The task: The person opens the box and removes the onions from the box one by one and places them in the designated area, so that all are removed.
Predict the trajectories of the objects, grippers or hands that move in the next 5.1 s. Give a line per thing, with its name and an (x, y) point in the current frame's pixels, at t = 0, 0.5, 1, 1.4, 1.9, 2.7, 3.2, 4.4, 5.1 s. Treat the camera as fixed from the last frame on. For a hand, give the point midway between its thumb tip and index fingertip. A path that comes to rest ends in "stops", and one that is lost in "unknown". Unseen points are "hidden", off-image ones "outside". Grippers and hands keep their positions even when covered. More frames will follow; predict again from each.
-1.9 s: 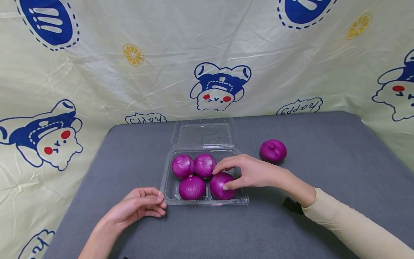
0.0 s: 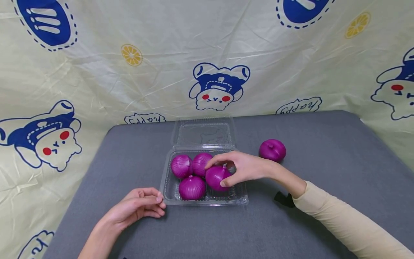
purple onion: (218, 178) (219, 173) (217, 167) (219, 167) (231, 169) (262, 166) (276, 165) (295, 158) (304, 151)
left hand: (173, 200) (174, 200) (175, 200) (175, 200) (174, 200) (174, 200) (173, 195) (173, 190) (174, 190)
right hand: (225, 176) (225, 170) (224, 163) (227, 163) (240, 166) (269, 163) (283, 162) (303, 155) (312, 147)

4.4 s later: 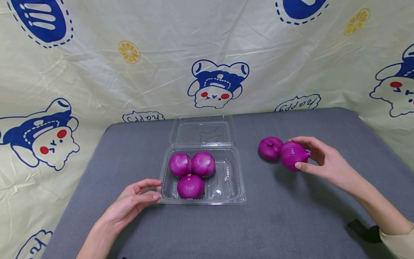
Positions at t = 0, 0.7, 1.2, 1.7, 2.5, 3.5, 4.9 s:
purple onion: (294, 156) (303, 149) (301, 149) (298, 148) stops
right hand: (302, 153) (311, 144) (308, 145) (306, 142) (307, 137) (265, 150) (216, 163)

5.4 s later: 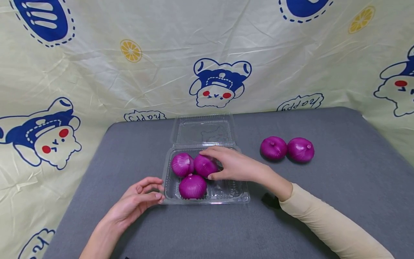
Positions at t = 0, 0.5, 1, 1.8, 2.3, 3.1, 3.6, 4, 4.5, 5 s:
purple onion: (206, 165) (205, 168) (205, 170) (208, 166) (224, 166) (253, 165) (275, 166) (291, 167) (309, 163) (329, 159)
right hand: (215, 165) (215, 167) (214, 170) (219, 165) (234, 166) (264, 165) (284, 166) (299, 167) (316, 163) (336, 160)

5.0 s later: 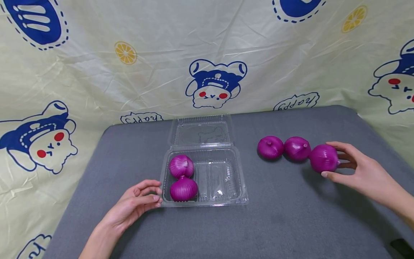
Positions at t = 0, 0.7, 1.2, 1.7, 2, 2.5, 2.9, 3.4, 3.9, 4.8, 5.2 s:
purple onion: (324, 158) (330, 151) (324, 147) stops
right hand: (331, 159) (337, 149) (331, 146) (331, 144) (333, 141) (319, 142) (292, 145) (267, 154) (242, 169) (207, 185) (200, 185)

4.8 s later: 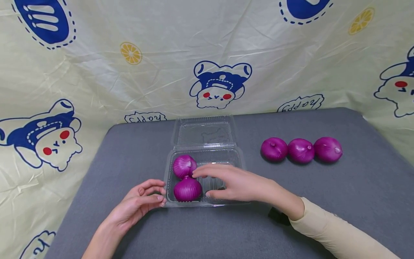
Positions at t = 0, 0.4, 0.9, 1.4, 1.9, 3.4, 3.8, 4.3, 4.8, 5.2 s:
purple onion: (188, 189) (188, 189) (185, 191) (185, 190) (193, 186) (241, 166) (261, 167) (279, 172) (281, 175) (279, 176)
right hand: (210, 186) (203, 185) (199, 190) (198, 189) (205, 185) (253, 166) (272, 167) (287, 173) stops

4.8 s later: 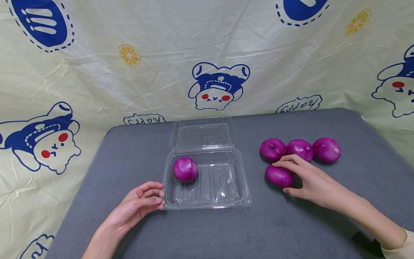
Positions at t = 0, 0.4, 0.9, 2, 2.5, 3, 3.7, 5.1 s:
purple onion: (185, 169) (185, 169) (185, 169) (185, 169) (185, 169) (185, 169) (185, 169) (185, 182)
right hand: (287, 178) (285, 176) (288, 175) (273, 166) (246, 169) (224, 177) (204, 170) (195, 182)

